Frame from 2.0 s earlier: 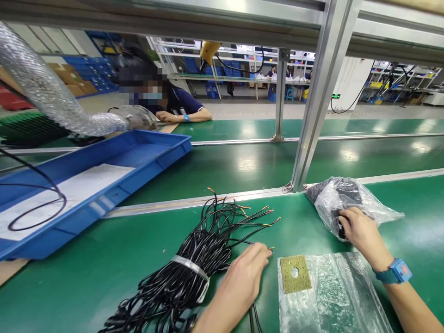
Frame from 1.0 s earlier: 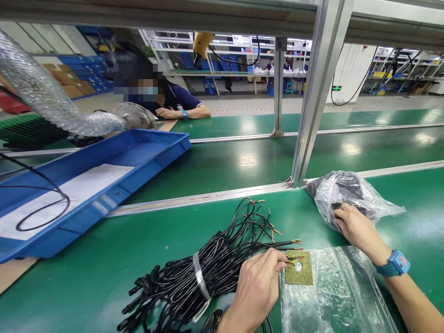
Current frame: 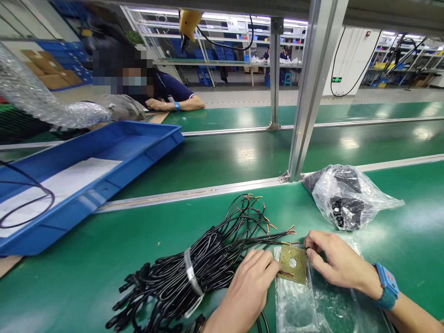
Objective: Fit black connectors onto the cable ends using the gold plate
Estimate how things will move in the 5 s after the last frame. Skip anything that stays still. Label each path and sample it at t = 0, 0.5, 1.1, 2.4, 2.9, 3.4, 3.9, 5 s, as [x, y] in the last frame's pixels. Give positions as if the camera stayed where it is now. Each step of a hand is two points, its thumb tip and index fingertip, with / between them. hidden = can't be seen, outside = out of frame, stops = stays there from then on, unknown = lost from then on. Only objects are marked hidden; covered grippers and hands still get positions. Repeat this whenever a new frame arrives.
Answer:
small black connector: [306, 248] hidden hidden hidden hidden hidden hidden [294, 261]
left hand: [266, 269]/[279, 275] [262, 274]/[278, 273] [257, 276]/[271, 283] [261, 274]/[273, 282] [265, 277]/[276, 284] [266, 275]/[274, 287] [266, 271]/[273, 282] [284, 272]/[287, 273]
right hand: [310, 254]/[312, 257] [297, 306]/[297, 304] [300, 305]/[298, 302] [304, 298]/[302, 294] [305, 292]/[302, 289] [303, 280]/[299, 279] [303, 264]/[295, 268] [297, 263]/[291, 264]

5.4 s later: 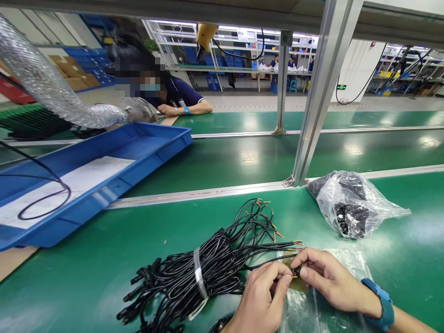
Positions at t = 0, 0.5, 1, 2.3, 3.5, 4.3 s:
black cable with stripped end: [289, 276] [289, 273] [286, 272] [283, 272] [281, 271] [280, 261]
small black connector: [297, 271] [296, 273] [294, 271] [285, 273] [286, 271] [283, 262]
left hand: [286, 274]/[288, 289] [286, 273]/[284, 291] [276, 274]/[281, 278] [275, 268]/[277, 282] [272, 267]/[274, 281] [271, 262]/[274, 271]
right hand: [299, 272]/[293, 273] [299, 274]/[293, 277] [300, 276]/[293, 275] [289, 275]/[287, 283] [285, 274]/[282, 280] [284, 266]/[281, 271]

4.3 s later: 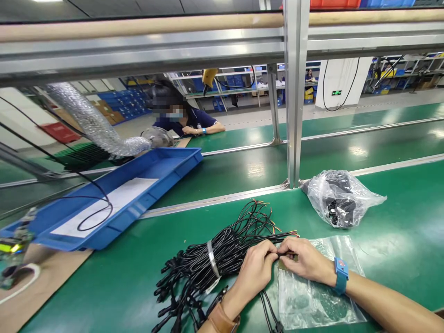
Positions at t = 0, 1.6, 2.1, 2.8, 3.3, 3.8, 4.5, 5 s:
black cable with stripped end: [279, 253] [283, 251] [283, 252] [283, 254] [287, 250] [289, 258] [287, 257] [282, 245]
small black connector: hidden hidden hidden hidden [323, 211] [303, 240] [303, 253] hidden
right hand: [283, 257]/[280, 261] [287, 254]/[283, 254] [317, 209]/[323, 213] [326, 209]/[327, 210] [320, 215]/[319, 211] [303, 243]/[302, 245] [303, 255]/[305, 258] [308, 295]/[307, 292]

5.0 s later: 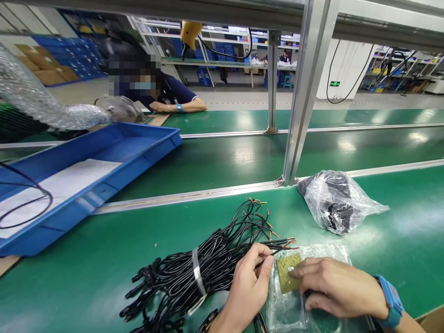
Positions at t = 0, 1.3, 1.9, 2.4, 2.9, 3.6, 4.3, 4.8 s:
black cable with stripped end: [274, 253] [283, 266] [282, 265] [284, 269] [287, 261] [287, 261] [279, 260] [284, 265]
small black connector: hidden hidden hidden [299, 245] [295, 255] [293, 259] [292, 253] [287, 264]
left hand: [270, 254]/[270, 262] [271, 268]/[269, 284] [270, 269]/[272, 280] [286, 269]/[291, 266] [284, 262]/[289, 272] [281, 262]/[285, 276] [283, 271]/[284, 263] [279, 266]/[279, 280]
right hand: [301, 309]/[300, 305] [293, 281]/[293, 282] [294, 274]/[291, 273] [298, 249]/[294, 244] [297, 259]/[291, 254] [294, 265]/[291, 260] [292, 258]/[290, 255] [292, 268]/[288, 268]

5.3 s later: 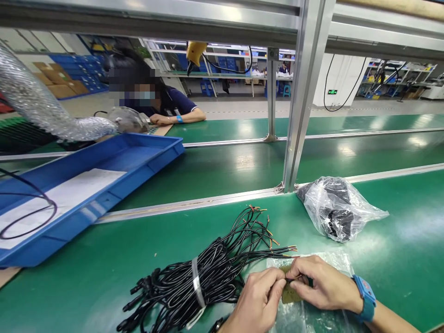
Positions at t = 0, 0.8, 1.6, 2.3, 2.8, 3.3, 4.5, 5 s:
black cable with stripped end: hidden hidden hidden hidden hidden hidden [282, 261] [287, 276]
left hand: [281, 280]/[281, 295] [280, 272]/[276, 289] [282, 276]/[276, 292] [281, 277]/[275, 292] [276, 278]/[273, 294] [276, 302]/[276, 321] [269, 263]/[279, 266] [274, 276]/[279, 285]
right hand: [295, 287]/[290, 286] [291, 283]/[289, 284] [291, 282]/[290, 284] [290, 285]/[286, 284] [286, 285]/[282, 286] [332, 217]/[329, 221] [329, 225]/[325, 229] [318, 234]/[310, 233]

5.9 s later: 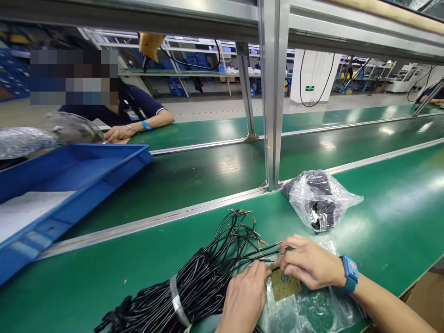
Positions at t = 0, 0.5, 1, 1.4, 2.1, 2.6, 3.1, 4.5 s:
black cable with stripped end: [273, 268] [272, 274] [277, 264] [277, 281] [277, 267] [276, 265] stops
small black connector: hidden [287, 255] [294, 242] [286, 247] [284, 258] [280, 261] [280, 259] [278, 265]
left hand: [260, 269]/[265, 282] [263, 275]/[269, 284] [268, 272]/[277, 266] [286, 283]/[285, 277] [274, 270]/[280, 276] [274, 269]/[278, 278] [273, 275]/[274, 267] [271, 265]/[271, 280]
right hand: [284, 273]/[283, 276] [285, 278]/[289, 283] [291, 246]/[288, 249] [286, 252]/[280, 248] [283, 260]/[284, 258] [283, 259]/[278, 262] [281, 262]/[279, 262] [279, 272]/[276, 273]

